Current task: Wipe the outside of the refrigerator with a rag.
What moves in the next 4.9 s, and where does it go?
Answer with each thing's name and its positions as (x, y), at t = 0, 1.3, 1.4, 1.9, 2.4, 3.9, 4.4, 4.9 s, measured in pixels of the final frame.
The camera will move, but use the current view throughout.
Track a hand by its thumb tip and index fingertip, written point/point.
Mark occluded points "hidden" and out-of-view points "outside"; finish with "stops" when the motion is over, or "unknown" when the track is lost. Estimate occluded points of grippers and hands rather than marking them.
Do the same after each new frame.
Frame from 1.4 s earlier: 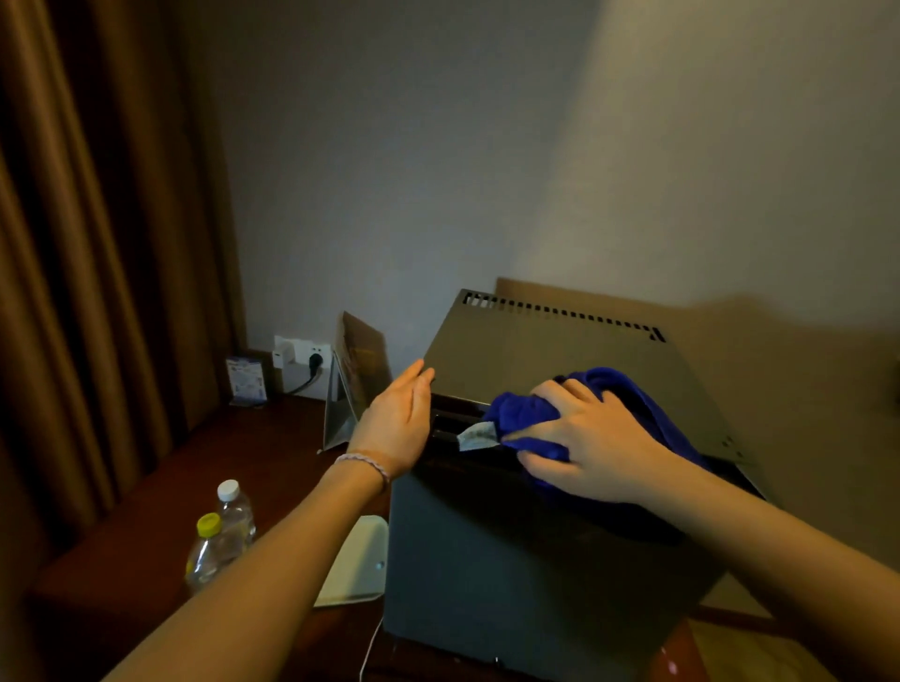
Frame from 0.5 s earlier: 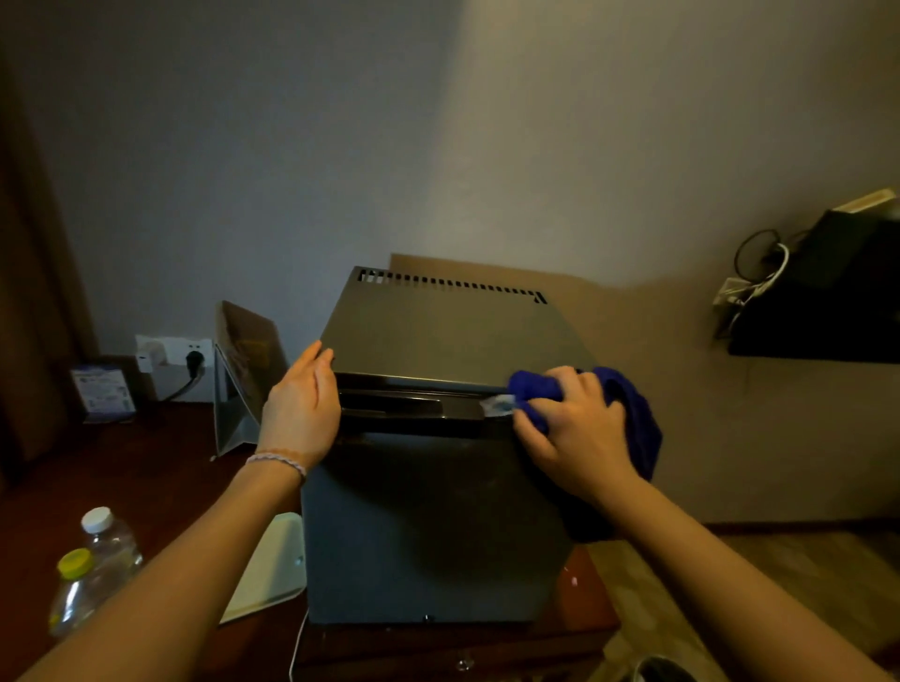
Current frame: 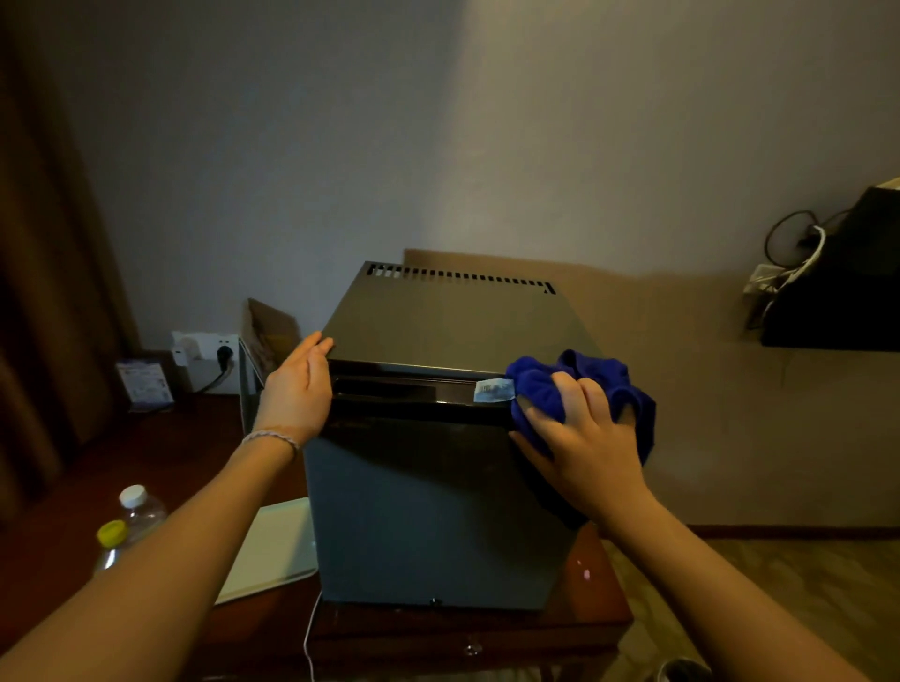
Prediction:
blue rag: (584, 401) (553, 553) (547, 559) (471, 557) (390, 483) (513, 498) (403, 471) (442, 472)
left hand: (318, 346)/(329, 337) (334, 529)/(332, 522) (336, 528)/(335, 521) (326, 523)/(336, 511) (306, 517)/(331, 484) (313, 514)/(335, 512) stops
right hand: (525, 434)/(535, 397) (501, 538)/(520, 509) (491, 546)/(508, 515) (410, 558)/(409, 538) (310, 497)/(306, 461) (449, 468)/(487, 435) (314, 469)/(339, 436) (372, 461)/(390, 441)

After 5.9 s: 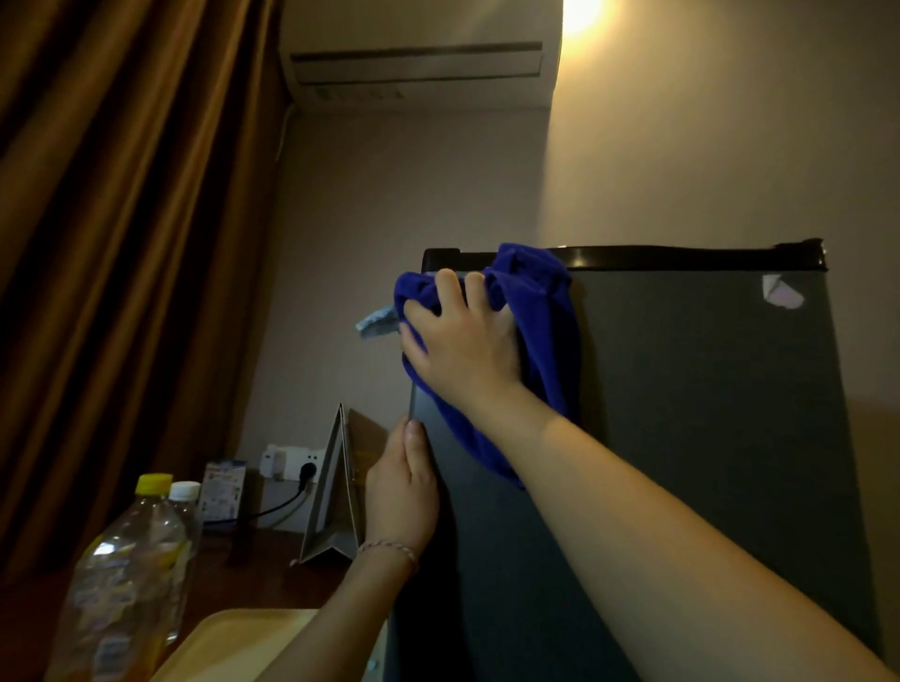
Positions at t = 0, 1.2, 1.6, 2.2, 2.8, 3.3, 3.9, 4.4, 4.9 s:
blue rag: (503, 345) (509, 352) (720, 348) (856, 597) (599, 509) (521, 455) (755, 530) (779, 530) (529, 500)
left hand: (414, 423)/(435, 451) (412, 422)/(433, 453) (413, 423)/(435, 460) (413, 451)/(430, 471) (402, 467)/(425, 454) (396, 513)/(411, 481) (390, 531)/(418, 510) (389, 533)/(410, 504) (383, 538)/(419, 528)
right hand: (415, 326)/(428, 310) (422, 334)/(438, 305) (614, 308)/(628, 274) (727, 529)/(740, 493) (502, 458)/(508, 436) (429, 444)/(435, 424) (640, 480)/(645, 448) (683, 445)/(702, 423) (433, 466)/(439, 449)

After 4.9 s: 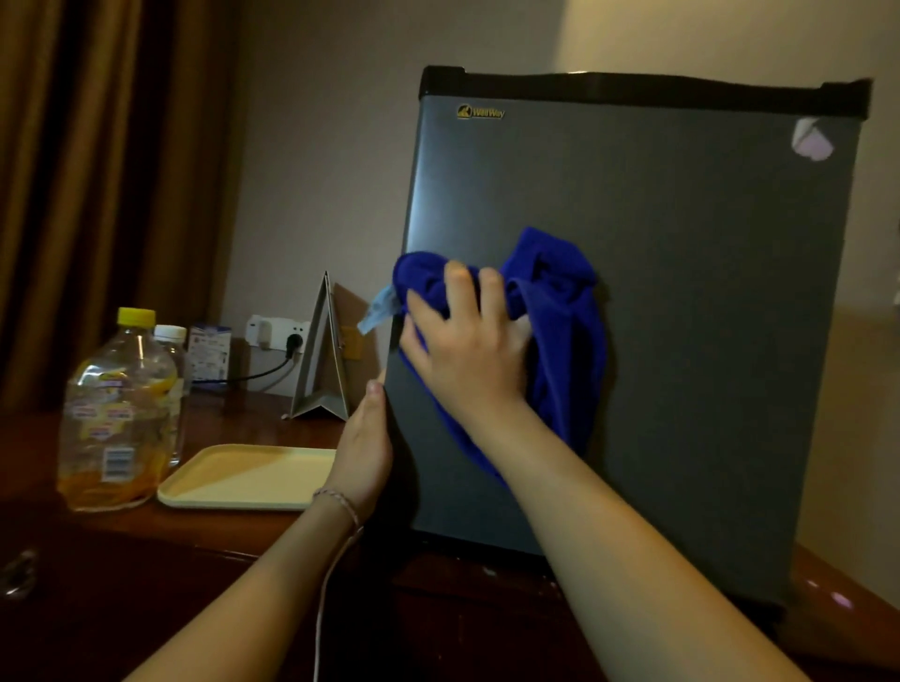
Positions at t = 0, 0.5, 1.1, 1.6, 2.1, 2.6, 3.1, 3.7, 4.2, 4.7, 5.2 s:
blue rag: (517, 345) (585, 422) (769, 532) (630, 505) (499, 466) (496, 344) (503, 306) (499, 457) (570, 380) (784, 457) (695, 532)
left hand: (374, 376)/(408, 374) (379, 382)/(409, 382) (380, 377)/(403, 379) (377, 378)/(414, 385) (361, 409)/(409, 411) (363, 409)/(410, 405) (368, 406)/(402, 394) (373, 443)/(391, 439) (373, 412)/(408, 426) (364, 416)/(398, 429) (364, 417)/(399, 426)
right hand: (426, 307)/(432, 295) (494, 410)/(498, 392) (657, 512)/(664, 494) (514, 504)/(522, 495) (398, 497)/(402, 478) (392, 336)/(400, 318) (402, 294)/(411, 274) (404, 484)/(406, 455) (469, 374)/(477, 355) (686, 398)/(706, 373) (575, 495)/(587, 473)

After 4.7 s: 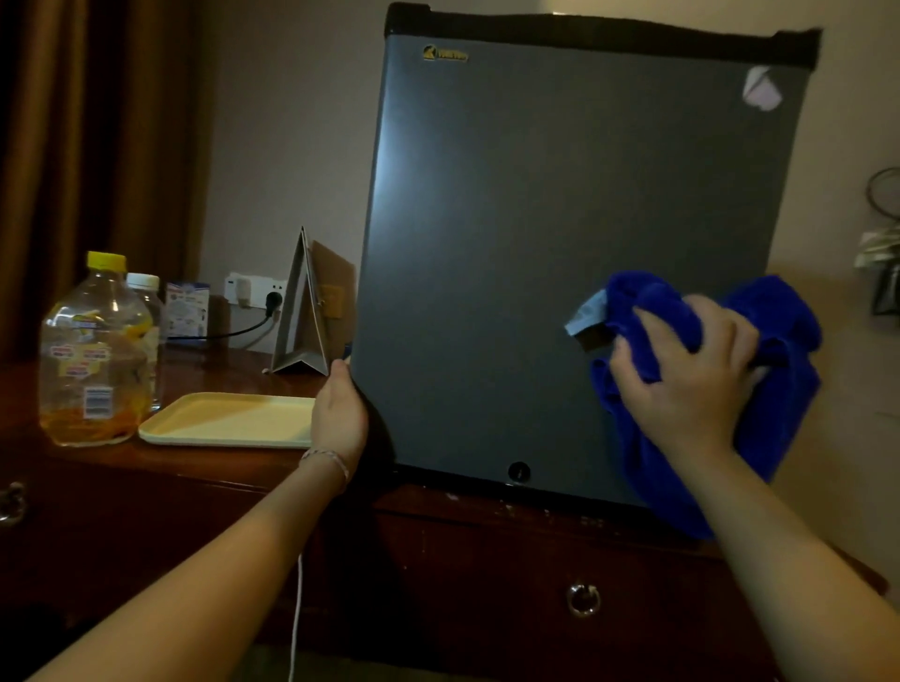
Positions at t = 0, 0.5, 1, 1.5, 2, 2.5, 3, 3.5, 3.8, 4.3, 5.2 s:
blue rag: (710, 387) (629, 454) (614, 333) outside (463, 60) (484, 39) (481, 82) (427, 112) (414, 128) (406, 99) (428, 157)
left hand: (334, 359)/(368, 373) (333, 359)/(369, 369) (333, 353)/(376, 370) (336, 269)/(378, 305) outside/(385, 10) (508, 3)/(469, 24) (523, 52)/(494, 83) (445, 94)/(425, 101) (423, 111)/(403, 115) (430, 72)/(412, 110) (428, 156)/(429, 165)
right hand: (630, 337)/(650, 315) (527, 426)/(539, 406) (517, 292)/(527, 276) outside (402, 23)/(414, 43) (506, 15)/(501, 23) (506, 39)/(499, 79) (464, 40)/(462, 70) (426, 72)/(439, 105) (423, 90)/(426, 123) (425, 80)/(440, 113)

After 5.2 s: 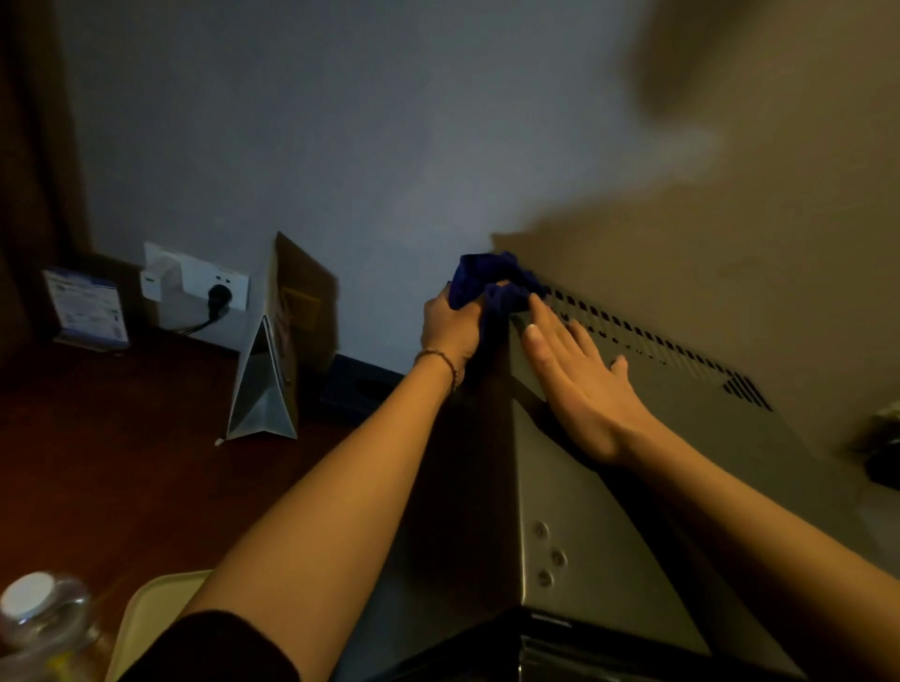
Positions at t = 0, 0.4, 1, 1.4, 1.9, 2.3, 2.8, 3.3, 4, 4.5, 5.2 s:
blue rag: (489, 284) (481, 306) (471, 375) (488, 313) (475, 283) (456, 406) (464, 482) (459, 344) (406, 454) (476, 544) (450, 383)
left hand: (491, 293)/(487, 291) (486, 317)/(481, 318) (524, 372)/(484, 368) (530, 306)/(492, 322) (491, 274)/(477, 298) (491, 404)/(447, 401) (512, 503)/(441, 451) (481, 336)/(456, 357) (425, 462)/(408, 467) (545, 597)/(461, 505) (479, 382)/(445, 398)
right hand: (539, 334)/(539, 288) (504, 344)/(525, 296) (516, 338)/(519, 300) (526, 328)/(527, 297) (519, 340)/(518, 300) (501, 349)/(514, 303) (502, 352)/(518, 310) (510, 337)/(517, 302) (502, 348)/(515, 304) (506, 351)/(518, 308) (499, 347)/(515, 307)

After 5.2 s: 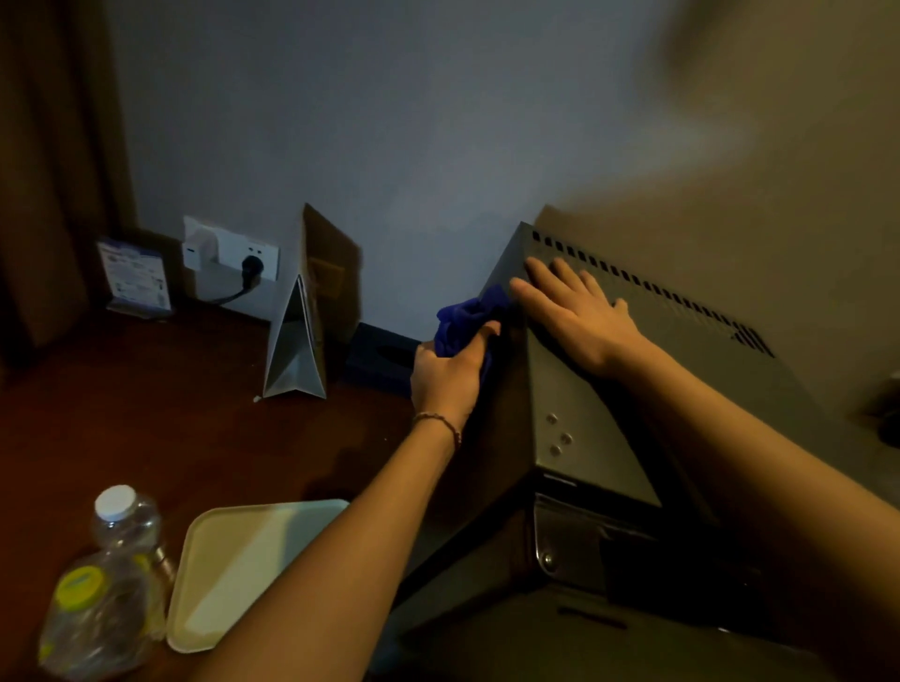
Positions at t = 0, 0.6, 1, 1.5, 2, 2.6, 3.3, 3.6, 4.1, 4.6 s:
blue rag: (471, 323) (434, 429) (443, 431) (444, 368) (412, 480) (456, 379) (444, 331) (432, 361) (419, 428) (435, 428)
left hand: (498, 318)/(467, 340) (484, 433)/(457, 433) (493, 437)/(460, 425) (472, 376)/(447, 389) (445, 489)/(425, 474) (489, 401)/(467, 391) (461, 335)/(443, 350) (453, 367)/(435, 384) (455, 437)/(427, 438) (457, 448)/(436, 440)
right hand: (516, 285)/(530, 254) (516, 286)/(530, 255) (496, 318)/(526, 264) (497, 341)/(492, 261) (492, 332)/(482, 265) (481, 300)/(493, 251) (471, 308)/(480, 257) (472, 320)/(479, 259) (486, 324)/(487, 254) (478, 327)/(491, 255)

